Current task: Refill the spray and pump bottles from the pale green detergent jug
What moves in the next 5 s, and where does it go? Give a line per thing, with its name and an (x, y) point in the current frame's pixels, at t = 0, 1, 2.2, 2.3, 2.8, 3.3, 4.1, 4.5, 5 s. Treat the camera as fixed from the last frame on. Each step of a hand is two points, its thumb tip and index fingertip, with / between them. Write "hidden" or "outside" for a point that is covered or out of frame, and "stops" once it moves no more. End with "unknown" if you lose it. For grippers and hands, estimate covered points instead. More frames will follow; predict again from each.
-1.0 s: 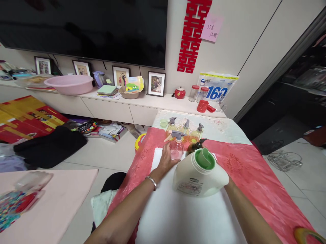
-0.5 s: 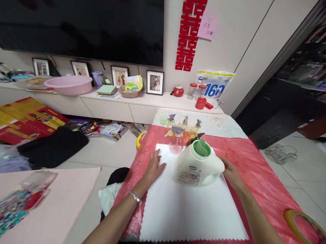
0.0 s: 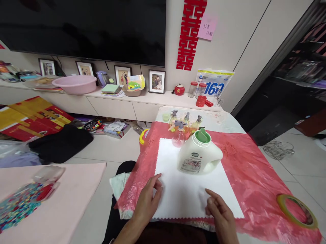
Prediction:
left hand: (160, 187)/(162, 176) (170, 186)/(172, 187) (172, 179)/(170, 199) (171, 178)/(169, 199) (171, 178)/(169, 199) (174, 178)/(171, 198) (175, 178)/(173, 197) (175, 168)/(179, 181) (170, 158)/(173, 156)
right hand: (209, 199)/(206, 190) (182, 192)/(177, 196) (192, 180)/(191, 201) (193, 180)/(191, 201) (191, 179)/(189, 200) (191, 179)/(189, 200) (190, 179)/(189, 201) (188, 182)/(182, 201) (222, 189)/(213, 183)

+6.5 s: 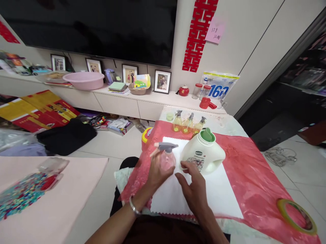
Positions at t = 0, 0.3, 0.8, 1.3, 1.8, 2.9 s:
translucent pink spray bottle: (167, 161) (172, 180) (178, 182) (172, 174) (172, 159) (173, 156)
grey and peach trigger spray head with tube: (166, 148) (175, 165) (189, 171) (269, 192) (184, 187) (185, 187)
left hand: (174, 165)/(168, 151) (180, 182)/(178, 170) (180, 191)/(179, 169) (176, 183)/(171, 162) (176, 163)/(169, 150) (177, 159)/(169, 145)
right hand: (179, 174)/(181, 166) (174, 170)/(178, 170) (179, 171)/(178, 165) (244, 182)/(234, 165) (192, 186)/(186, 181) (215, 159)/(215, 155)

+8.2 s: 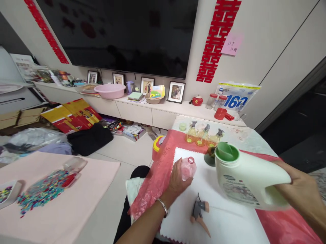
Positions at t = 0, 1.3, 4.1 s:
pale green detergent jug: (250, 179) (245, 178) (241, 170)
left hand: (189, 178)/(182, 159) (196, 182)/(186, 161) (196, 184)/(187, 161)
right hand: (272, 179)/(265, 167) (261, 174)/(250, 165) (260, 166)/(256, 165)

